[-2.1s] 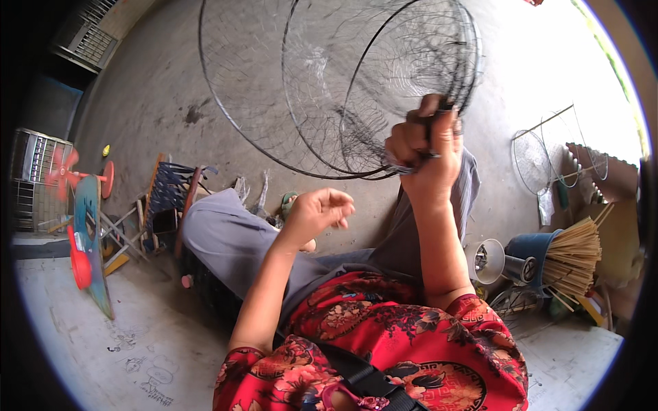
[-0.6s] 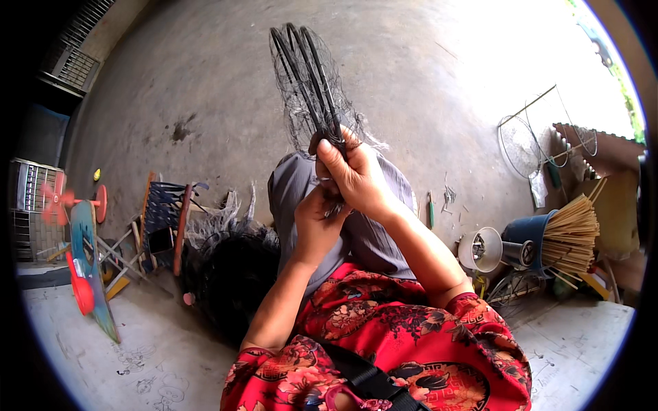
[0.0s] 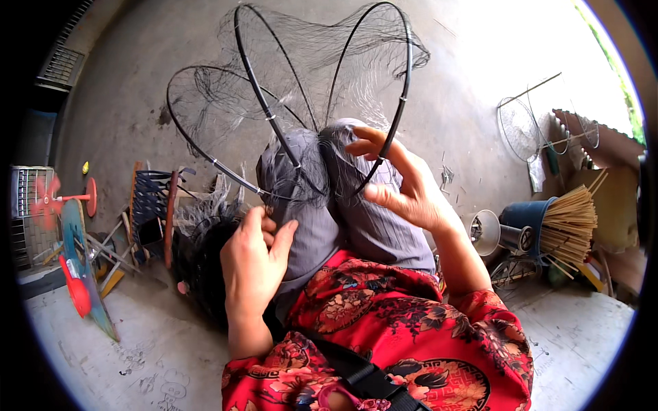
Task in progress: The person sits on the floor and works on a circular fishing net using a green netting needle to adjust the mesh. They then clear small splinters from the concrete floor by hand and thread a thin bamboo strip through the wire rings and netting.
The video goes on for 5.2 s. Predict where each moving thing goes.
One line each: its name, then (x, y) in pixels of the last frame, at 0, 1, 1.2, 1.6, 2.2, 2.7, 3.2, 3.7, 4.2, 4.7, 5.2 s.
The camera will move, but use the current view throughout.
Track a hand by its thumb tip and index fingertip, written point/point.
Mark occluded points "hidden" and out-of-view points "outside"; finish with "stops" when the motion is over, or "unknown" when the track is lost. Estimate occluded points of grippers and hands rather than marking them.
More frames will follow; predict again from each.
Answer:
black three-hoop fishing net: (293, 103) (293, 95) (292, 91) (291, 80) (287, 78) (289, 80) (289, 75) (317, 77) (371, 99) (381, 133) (373, 105)
left hand: (284, 222)/(264, 210) (330, 163)/(338, 153) (334, 152)/(340, 145) (328, 98)/(324, 89) (323, 86)/(325, 95) (331, 98)/(331, 107) (311, 54)/(316, 66) (338, 76)/(342, 99) (348, 105)/(353, 112) (319, 118)/(322, 135) (340, 138)/(343, 153)
right hand: (349, 187)/(352, 127) (361, 171)/(359, 154) (354, 167)/(355, 151) (361, 103)/(366, 101) (354, 123)/(361, 118) (367, 95)/(372, 93) (382, 91)/(370, 97) (398, 80)/(387, 91) (388, 121)/(383, 114) (551, 206)/(559, 212) (541, 176)/(548, 181)

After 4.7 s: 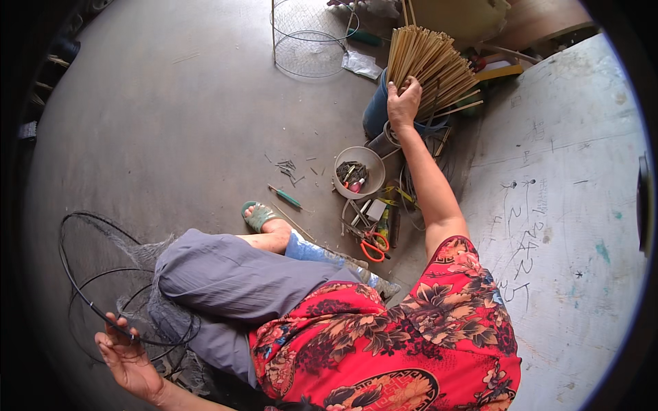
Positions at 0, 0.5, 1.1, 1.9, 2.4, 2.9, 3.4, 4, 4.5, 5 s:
black three-hoop fishing net: (125, 288) (94, 307) (113, 342) (121, 336) (120, 335) (115, 338) (125, 332) (115, 350) stops
thin bamboo strip: hidden hidden (241, 35) (160, 289) (173, 298) (167, 290) (191, 361) (156, 328) (116, 302) (120, 295)
left hand: (95, 342)/(105, 344) (103, 347)/(114, 345) (126, 354)/(133, 351) (136, 338)/(143, 338) (138, 339)/(145, 337) (130, 347)/(135, 343) (86, 308)/(91, 292) (96, 329)/(90, 322) (136, 333)/(123, 326) (128, 363)/(121, 356)
right hand: (374, 78)/(390, 72) (342, 65)/(354, 60) (211, 124)/(214, 117) (131, 309)/(156, 310) (147, 310)/(162, 304) (201, 348)/(171, 339) (187, 365)/(186, 367) (150, 334)/(141, 328) (94, 321)/(101, 311) (98, 312)/(105, 304)

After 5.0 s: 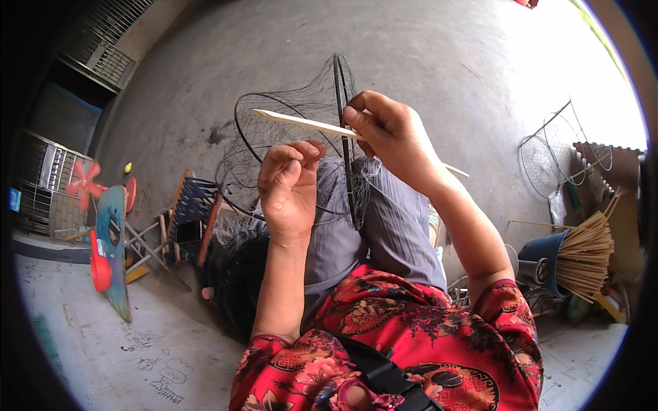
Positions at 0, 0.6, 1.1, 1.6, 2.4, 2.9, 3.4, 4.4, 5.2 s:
black three-hoop fishing net: (296, 144) (296, 145) (296, 146) (304, 142) (307, 142) (304, 140) (305, 139) (308, 147) (311, 148)
thin bamboo strip: (372, 139) (422, 153) (418, 145) (393, 140) (436, 155) (410, 157) (415, 167) (407, 186) (408, 188)
left hand: (283, 165)/(287, 154) (273, 169)/(273, 160) (290, 167)/(296, 158) (335, 172)/(335, 162) (266, 156)/(274, 156) (295, 154)/(301, 154) (329, 169)/(330, 168) (308, 159)/(320, 153) (312, 167)/(323, 162)
right hand: (335, 115)/(341, 121) (376, 154)/(366, 138) (370, 150)/(365, 138) (361, 134)/(349, 124) (385, 161)/(362, 145) (366, 163)/(342, 149) (371, 165)/(343, 138) (369, 203)/(355, 190) (372, 204)/(358, 192)

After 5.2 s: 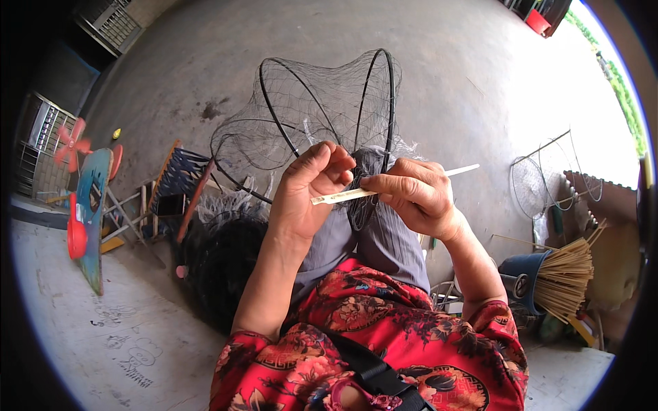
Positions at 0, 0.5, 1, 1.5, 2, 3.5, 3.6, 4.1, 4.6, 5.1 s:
black three-hoop fishing net: (311, 129) (314, 124) (306, 121) (313, 121) (312, 124) (325, 121) (330, 121) (316, 126) (331, 118) (332, 127)
thin bamboo strip: (405, 183) (403, 181) (419, 176) (426, 175) (433, 172) (424, 126) (425, 132) (420, 146) (428, 133) (451, 159)
left hand: (308, 150)/(320, 147) (298, 150)/(313, 150) (271, 158)/(291, 151) (271, 161)/(284, 159) (288, 171)/(296, 169) (334, 180)/(327, 163) (333, 182)/(323, 162) (304, 170)/(305, 167) (299, 143)/(318, 132) (295, 142)/(306, 149)
right hand: (366, 195)/(354, 179) (367, 193)/(356, 175) (386, 176)/(360, 150) (388, 175)/(364, 150) (385, 175)/(372, 162) (396, 119)/(394, 112) (400, 123)/(399, 115) (382, 140)/(383, 134) (403, 127)/(401, 120) (401, 157)/(390, 138)

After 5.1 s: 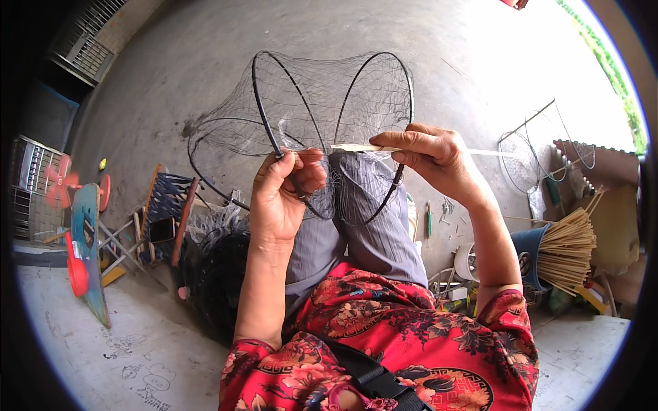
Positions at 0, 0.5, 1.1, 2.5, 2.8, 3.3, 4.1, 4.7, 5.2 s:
black three-hoop fishing net: (306, 134) (304, 133) (306, 131) (286, 136) (293, 137) (280, 133) (289, 134) stops
thin bamboo strip: (432, 150) (428, 153) (433, 154) (394, 165) (431, 169) (387, 174) (422, 173) (408, 172) (389, 155)
left hand: (272, 153)/(284, 159) (270, 158)/(283, 157) (277, 166)/(289, 176) (277, 170)/(289, 172) (280, 167)/(293, 173) (272, 183)/(287, 167) (303, 179)/(309, 170) (331, 186)/(328, 173) (300, 184)/(297, 180)
right hand: (381, 154)/(366, 137) (382, 162)/(362, 150) (372, 155)/(367, 142) (355, 172)/(338, 151) (383, 181)/(338, 166) (347, 187)/(305, 176) (379, 179)/(329, 164) (361, 178)/(325, 164) (350, 163)/(337, 149)

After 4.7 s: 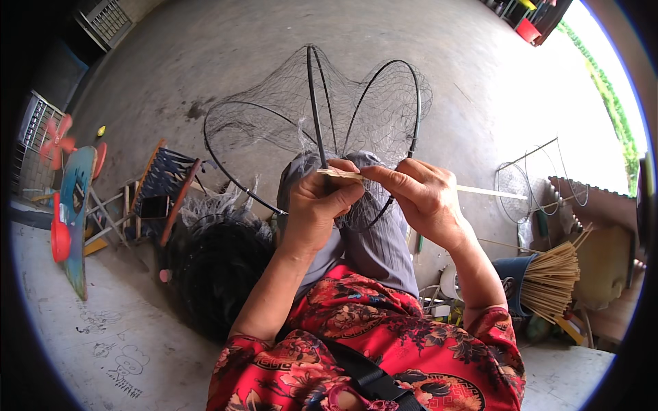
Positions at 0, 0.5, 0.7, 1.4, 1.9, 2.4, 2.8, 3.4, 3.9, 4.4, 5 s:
black three-hoop fishing net: (317, 129) (318, 127) (320, 131) (323, 142) (308, 141) (280, 144) (285, 145) (283, 147) (281, 145) (273, 146) (262, 145)
thin bamboo strip: (427, 185) (412, 167) (420, 171) (439, 179) (407, 174) (365, 189) (388, 185) (378, 199) (379, 197) (383, 195) (347, 203)
left hand: (351, 189)/(349, 175) (318, 182)/(315, 178) (309, 175)/(311, 173) (303, 179)/(311, 182) (304, 182)/(308, 183) (314, 190)/(312, 188) (266, 183)/(275, 188) (284, 198)/(290, 189) (252, 178)/(261, 176) (253, 191)/(261, 190) (274, 195)/(277, 186)
right hand: (380, 185)/(352, 165) (373, 168)/(363, 154) (375, 176)/(368, 160) (386, 187)/(364, 176) (355, 183)/(351, 176) (323, 201)/(300, 189) (343, 191)/(326, 182) (335, 211)/(301, 195) (340, 196)/(308, 181) (328, 192)/(316, 186) (297, 201)/(285, 183)

